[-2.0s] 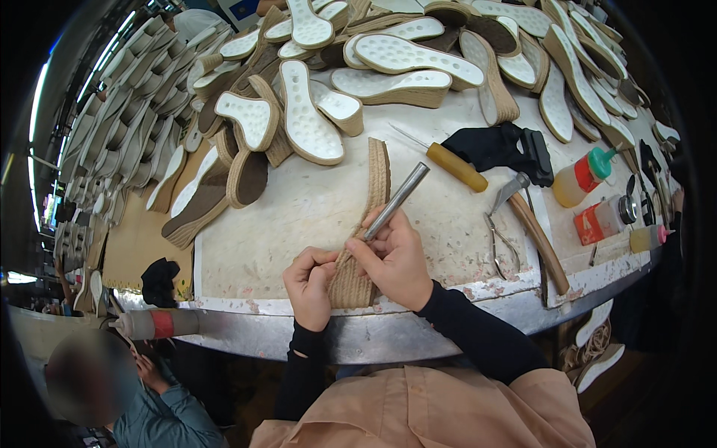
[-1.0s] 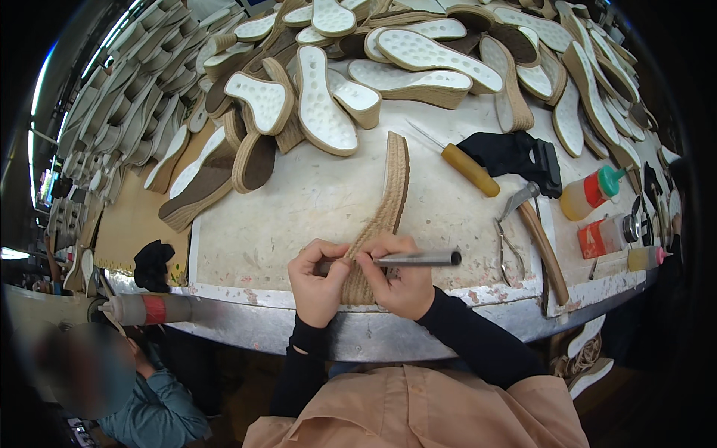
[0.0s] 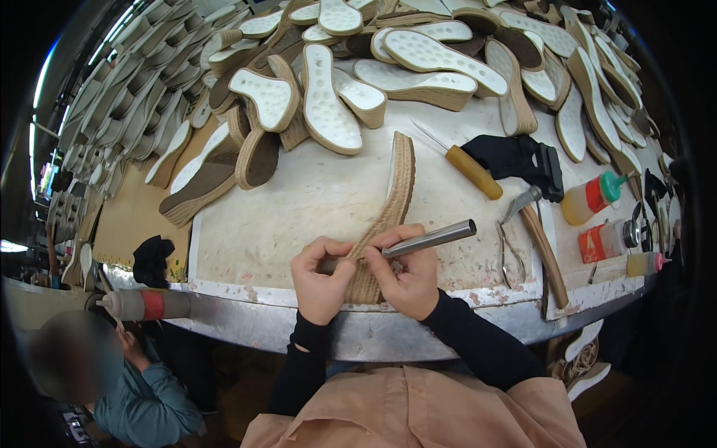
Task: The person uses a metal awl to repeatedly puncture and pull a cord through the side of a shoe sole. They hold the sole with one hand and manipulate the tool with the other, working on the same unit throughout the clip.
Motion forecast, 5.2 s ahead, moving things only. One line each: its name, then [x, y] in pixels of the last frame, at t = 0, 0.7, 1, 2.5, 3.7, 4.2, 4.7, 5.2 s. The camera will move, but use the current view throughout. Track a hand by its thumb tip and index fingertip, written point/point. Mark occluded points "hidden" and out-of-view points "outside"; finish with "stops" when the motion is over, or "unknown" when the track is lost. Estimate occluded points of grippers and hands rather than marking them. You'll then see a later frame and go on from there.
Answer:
steel-handled awl: [426, 240] [433, 248] [423, 234] [488, 182] stops
left hand: [350, 259]/[350, 251] [350, 259]/[350, 252] [350, 260]/[351, 253] [331, 280]/[337, 277] outside outside outside outside
right hand: [367, 254]/[383, 241] [368, 255]/[386, 247] [369, 253]/[384, 237] [454, 186]/[463, 181] [449, 187]/[460, 183] stops

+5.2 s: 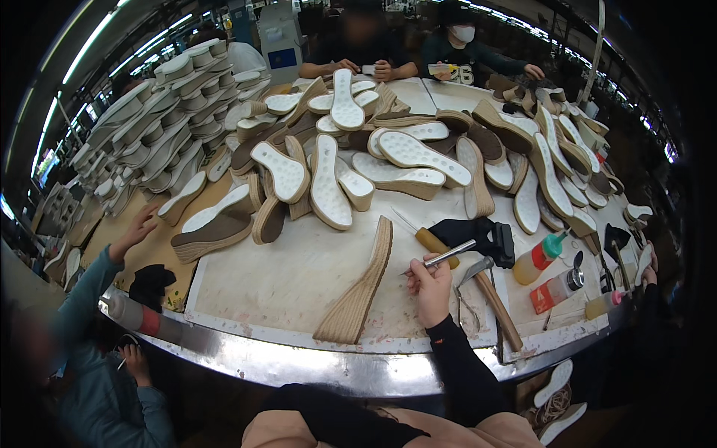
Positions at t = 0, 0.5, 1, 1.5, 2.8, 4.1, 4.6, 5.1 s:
steel-handled awl: [447, 254] [447, 254] [447, 255] [446, 255] [455, 253] [438, 330] [449, 301] [438, 309]
jute-wrapped wedge sole: [364, 287] [364, 287] [364, 287] [364, 287] [364, 287] [363, 307] stops
left hand: outside outside outside [369, 351]/[336, 309] [311, 270]/[294, 234] [373, 309]/[361, 286] stops
right hand: [415, 260]/[424, 258] [415, 259]/[425, 258] [416, 259]/[425, 258] [413, 261]/[422, 259] [423, 256]/[431, 254] [392, 315]/[412, 315] [399, 301]/[415, 298] [391, 305]/[404, 301]

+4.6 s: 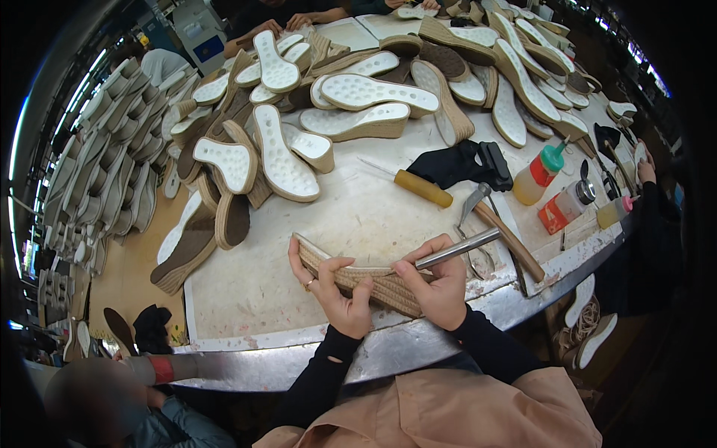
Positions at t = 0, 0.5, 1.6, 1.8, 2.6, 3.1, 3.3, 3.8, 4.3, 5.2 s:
steel-handled awl: [454, 250] [443, 262] [424, 255] [419, 274] [433, 329] [614, 383] [626, 387] [627, 410] [635, 328] [424, 225]
jute-wrapped wedge sole: [361, 282] [358, 282] [344, 275] [339, 271] [377, 281] [616, 328] [648, 341] hidden hidden hidden
jute-wrapped wedge sole: [306, 146] [306, 146] [306, 146] [306, 146] [306, 146] [306, 146] [306, 146] [308, 156] [354, 252] [348, 266]
left hand: [366, 279]/[348, 263] [369, 280]/[350, 265] [352, 283]/[319, 245] [350, 279]/[319, 246] [330, 257]/[305, 236] [357, 204]/[336, 174] [341, 164]/[328, 134] [328, 144]/[314, 152] [341, 296]/[306, 265] [330, 312]/[326, 298]
right hand: [397, 265]/[414, 256] [389, 272]/[403, 264] [369, 272]/[384, 263] [366, 277]/[377, 272] [412, 312]/[440, 297] [592, 359]/[631, 329] [635, 348]/[650, 363] unknown

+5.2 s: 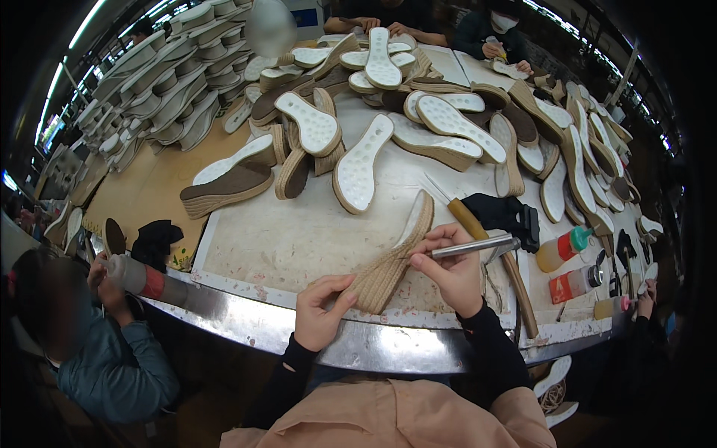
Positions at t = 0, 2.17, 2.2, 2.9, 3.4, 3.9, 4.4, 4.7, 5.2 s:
steel-handled awl: [468, 248] [447, 285] [447, 284] [446, 279] [451, 275] [449, 270] [441, 263] [446, 259] [438, 258]
jute-wrapped wedge sole: [394, 255] [409, 259] [409, 259] [408, 256] [409, 258] [409, 263] [409, 263] [409, 267] [407, 270]
left hand: [351, 294]/[352, 279] [372, 284]/[370, 275] [371, 285]/[370, 276] [372, 285]/[373, 273] [371, 282]/[373, 271] [369, 277]/[373, 267] stops
right hand: [415, 257]/[428, 237] [393, 279]/[415, 274] [393, 279]/[414, 275] [390, 278]/[406, 271] [396, 275]/[415, 266] [394, 273]/[416, 265] [389, 269]/[404, 262] [395, 268]/[413, 255] [389, 272]/[404, 262]

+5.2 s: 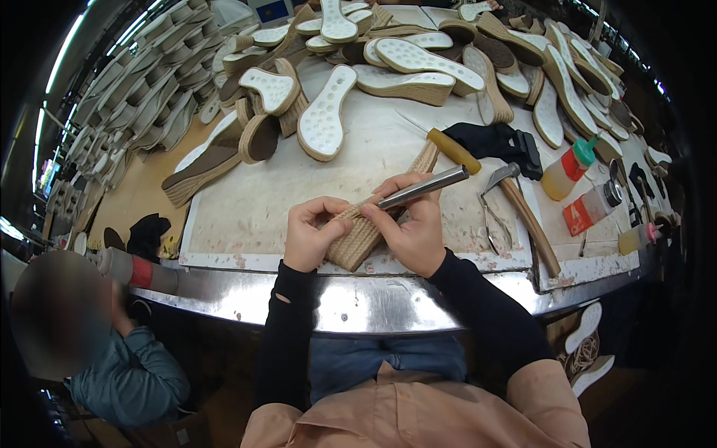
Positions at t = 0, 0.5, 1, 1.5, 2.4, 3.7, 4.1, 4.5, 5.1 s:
steel-handled awl: [419, 189] [427, 202] [430, 218] [436, 209] [435, 215] [426, 193] stops
left hand: [347, 223]/[351, 213] [349, 228]/[352, 220] [350, 234]/[352, 224] [351, 233]/[351, 226] [352, 236]/[357, 221] [345, 237]/[355, 221] stops
right hand: [366, 213]/[379, 199] [372, 217]/[383, 207] [369, 225]/[376, 220] [372, 218]/[384, 210] [373, 224]/[389, 211] [368, 218]/[379, 208] [367, 219]/[375, 212] [362, 220]/[376, 208] [369, 219]/[377, 204]

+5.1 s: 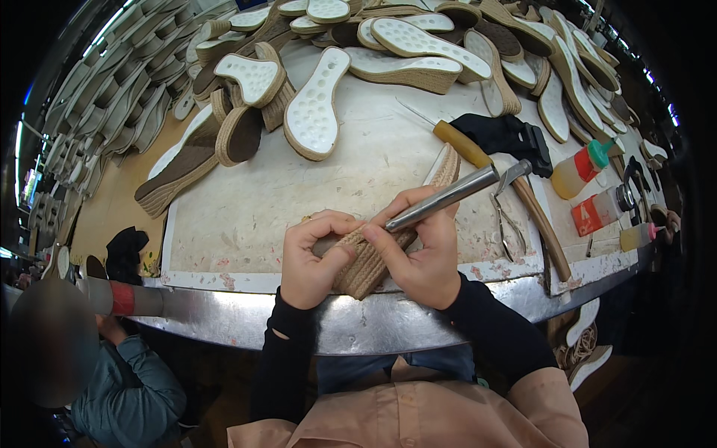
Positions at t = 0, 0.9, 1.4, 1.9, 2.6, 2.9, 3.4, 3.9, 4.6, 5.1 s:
steel-handled awl: [439, 199] [455, 189] [455, 208] [457, 224] [458, 215] [455, 213] [459, 207] [459, 207] [461, 204] [471, 202]
left hand: [348, 251]/[359, 228] [349, 236]/[367, 213] [353, 245]/[372, 223] [357, 242]/[375, 223] [357, 239]/[367, 228] [355, 238]/[365, 229] [359, 237]/[364, 232] [349, 241]/[362, 233] [354, 239]/[362, 232] [360, 233]/[370, 224]
right hand: [376, 231]/[386, 214] [389, 222]/[406, 200] [381, 232]/[392, 220] [378, 235]/[389, 228] [381, 229]/[398, 220] [382, 228]/[401, 217] [386, 225]/[401, 217] [382, 229]/[395, 221] [382, 230]/[399, 215] [397, 226]/[417, 209]

